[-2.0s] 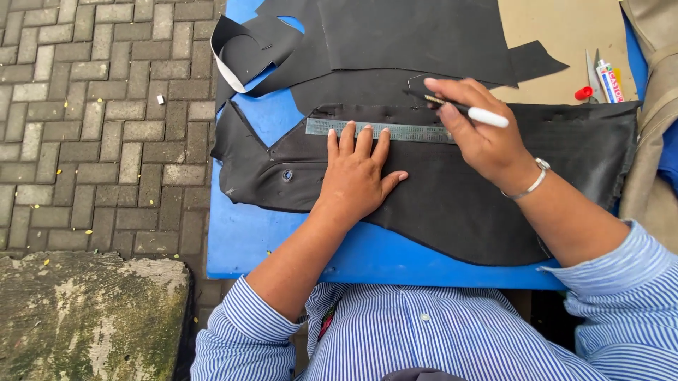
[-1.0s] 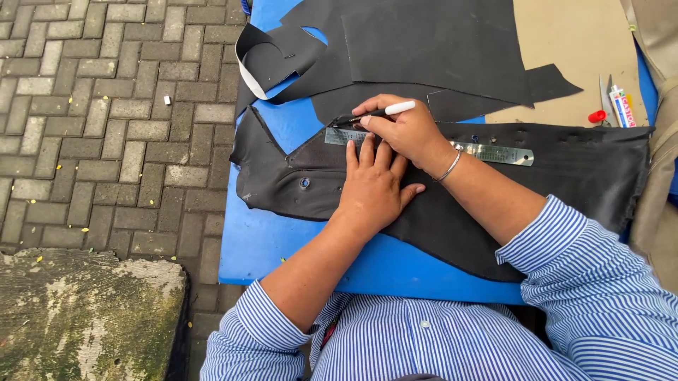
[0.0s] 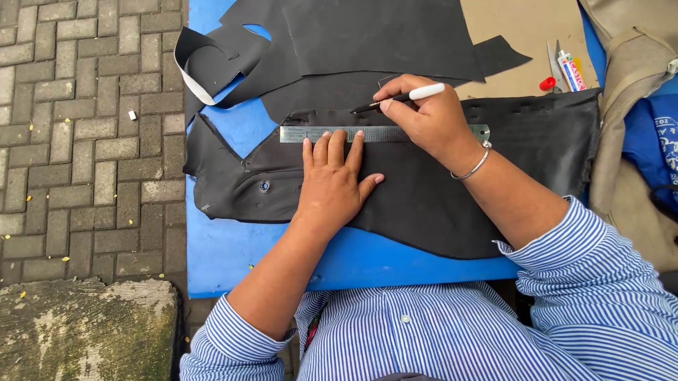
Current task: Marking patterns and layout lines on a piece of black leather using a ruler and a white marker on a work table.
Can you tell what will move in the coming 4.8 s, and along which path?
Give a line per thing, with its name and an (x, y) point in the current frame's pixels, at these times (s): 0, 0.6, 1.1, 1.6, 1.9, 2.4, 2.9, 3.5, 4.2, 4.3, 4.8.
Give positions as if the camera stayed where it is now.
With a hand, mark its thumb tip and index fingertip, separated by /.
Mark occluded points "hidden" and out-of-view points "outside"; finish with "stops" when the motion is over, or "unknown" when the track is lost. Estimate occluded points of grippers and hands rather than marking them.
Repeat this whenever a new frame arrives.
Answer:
steel ruler: (383, 134) (385, 133) (385, 134) (399, 135) (401, 132) (402, 131) (405, 132) (443, 133) (443, 131) (444, 130) (448, 129)
black marker pen with white cap: (398, 99) (383, 111) (442, 110) (450, 111) (453, 111) (452, 112) (492, 96) (507, 103) (506, 106) (513, 104) (538, 97)
left hand: (383, 177)/(360, 133) (384, 175)/(359, 132) (384, 176)/(364, 128) (402, 183)/(388, 136) (403, 181)/(388, 135) (403, 176)/(389, 134) (404, 178)/(389, 133) (446, 177)/(431, 133) stops
right hand: (384, 102)/(375, 96) (370, 114)/(366, 109) (429, 113)/(422, 108) (436, 112)/(429, 107) (431, 112)/(426, 107) (439, 114)/(432, 113) (483, 100)/(471, 102) (493, 107)/(484, 104) (497, 109)/(488, 107) (505, 106)/(495, 106) (532, 101)/(522, 103)

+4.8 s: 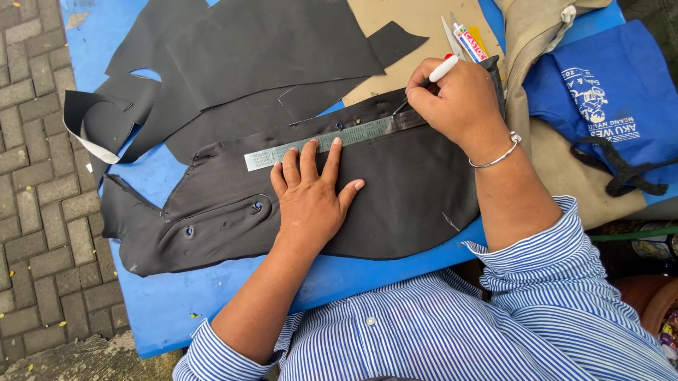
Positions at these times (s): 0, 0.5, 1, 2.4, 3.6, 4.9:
steel ruler: (350, 135) (350, 134) (362, 134) (373, 130) (296, 143) (294, 139)
black marker pen with white cap: (425, 85) (449, 75) (457, 72) (495, 62) (228, 127) (258, 119)
left hand: (361, 181)/(336, 141) (362, 180)/(335, 141) (376, 181)/(351, 140) (383, 177)/(359, 137) (309, 190)/(285, 152) (310, 192)/(281, 154)
right hand: (420, 91)/(413, 93) (447, 77)/(444, 83) (454, 73)/(450, 83) (492, 59)/(488, 64) (221, 136)/(216, 128) (253, 129)/(249, 124)

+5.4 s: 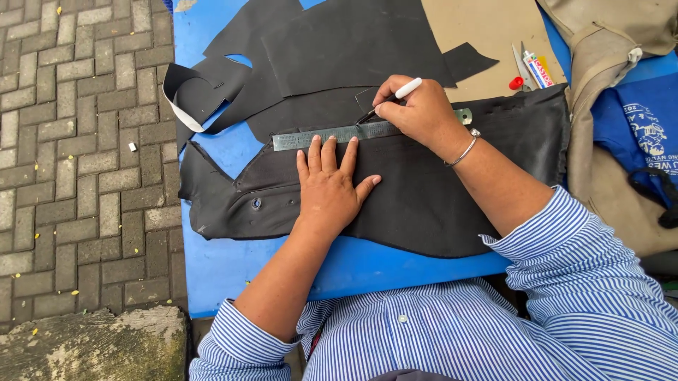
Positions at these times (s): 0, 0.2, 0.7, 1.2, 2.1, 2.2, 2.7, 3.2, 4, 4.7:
steel ruler: (371, 130) (372, 130) (372, 130) (374, 131) (426, 129) (431, 121) stops
black marker pen with white cap: (388, 102) (399, 99) (403, 100) (434, 96) (487, 86) (490, 86) (468, 95) (463, 95) (506, 78) (558, 65)
left hand: (379, 178)/(354, 141) (380, 178)/(354, 140) (380, 178)/(352, 139) (379, 176)/(352, 137) (432, 177)/(402, 133) (437, 173)/(407, 128) (437, 170)/(410, 127) (437, 169)/(409, 127) (440, 166)/(413, 123) (440, 165)/(414, 123)
right hand: (381, 109)/(377, 106) (391, 109)/(388, 105) (394, 105)/(392, 102) (426, 101)/(423, 103) (473, 88)/(471, 90) (476, 87)/(472, 89) (454, 98)/(452, 95) (453, 95)/(452, 96) (500, 81)/(494, 85) (553, 64)/(549, 68)

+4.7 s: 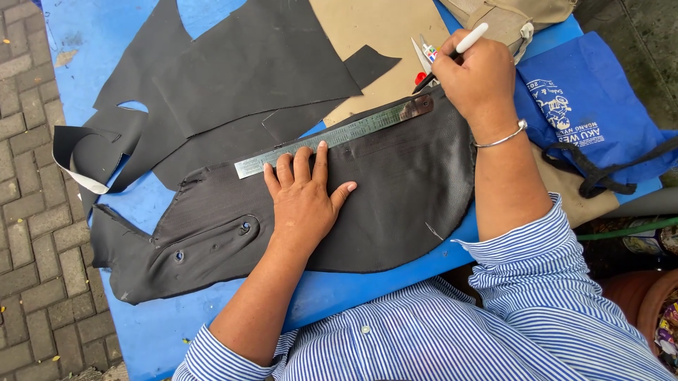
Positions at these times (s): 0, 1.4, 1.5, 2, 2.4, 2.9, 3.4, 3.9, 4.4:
steel ruler: (335, 137) (265, 176) stops
black marker pen with white cap: (449, 59) (331, 112) (275, 138) (191, 169) (196, 171) (233, 157) (241, 152) (260, 144) (307, 129)
left hand: (354, 183)/(321, 144) (280, 223)/(247, 182) (284, 225)/(253, 183) stops
right hand: (443, 59)/(442, 64) (314, 120)/(311, 116) (254, 155)/(249, 146) (181, 183)/(175, 178) (189, 182)/(187, 178) (227, 164)/(222, 160) (235, 160)/(232, 158) (251, 151)/(247, 148) (297, 135)/(294, 131)

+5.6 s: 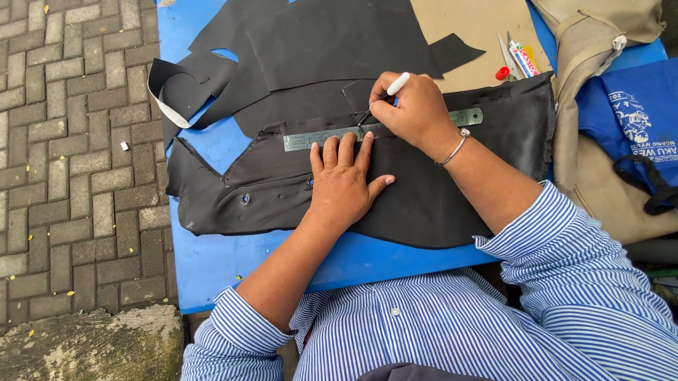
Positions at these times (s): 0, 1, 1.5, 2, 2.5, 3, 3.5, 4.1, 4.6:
steel ruler: (382, 130) (382, 130) (384, 128) (385, 127) (390, 126) (433, 128) (436, 123) (428, 121) (430, 122)
black marker pen with white cap: (383, 99) (433, 96) (491, 84) (507, 85) (518, 82) (552, 73) (548, 72) (519, 96) (524, 98)
left hand: (393, 178)/(369, 136) (393, 176)/(369, 134) (393, 176)/(369, 133) (393, 175)/(370, 132) (395, 174)/(373, 132) (434, 177)/(413, 133) (460, 163)/(434, 118) (465, 163)/(444, 120) (462, 164)/(442, 122)
right hand: (374, 103)/(376, 105) (426, 97)/(421, 100) (476, 87)/(473, 90) (497, 87)/(493, 88) (510, 82)/(506, 86) (537, 74)/(534, 78) (521, 77)/(521, 68) (488, 99)/(492, 90) (499, 101)/(503, 96)

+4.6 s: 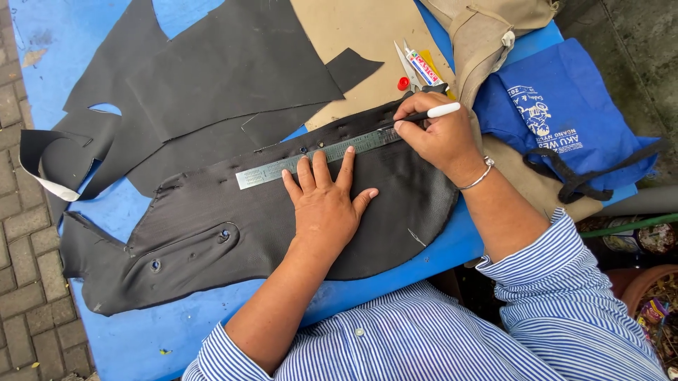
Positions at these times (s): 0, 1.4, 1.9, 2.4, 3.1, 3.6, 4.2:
steel ruler: (336, 151) (341, 151) (313, 164) (232, 203) (234, 208) (231, 210) (236, 205)
black marker pen with white cap: (418, 117) (452, 104) (383, 142) (297, 178) (172, 195) (163, 201) (228, 190)
left hand: (375, 191)/(349, 149) (376, 193)/(350, 150) (363, 203)/(335, 158) (241, 244)/(211, 212) (227, 243)/(202, 218) (225, 243)/(203, 219) (211, 234)/(199, 213)
right hand: (396, 123)/(399, 118) (432, 104)/(429, 100) (379, 146)/(366, 143) (295, 186)/(284, 181) (150, 211)/(146, 207) (147, 212)/(144, 208) (204, 194)/(191, 182)

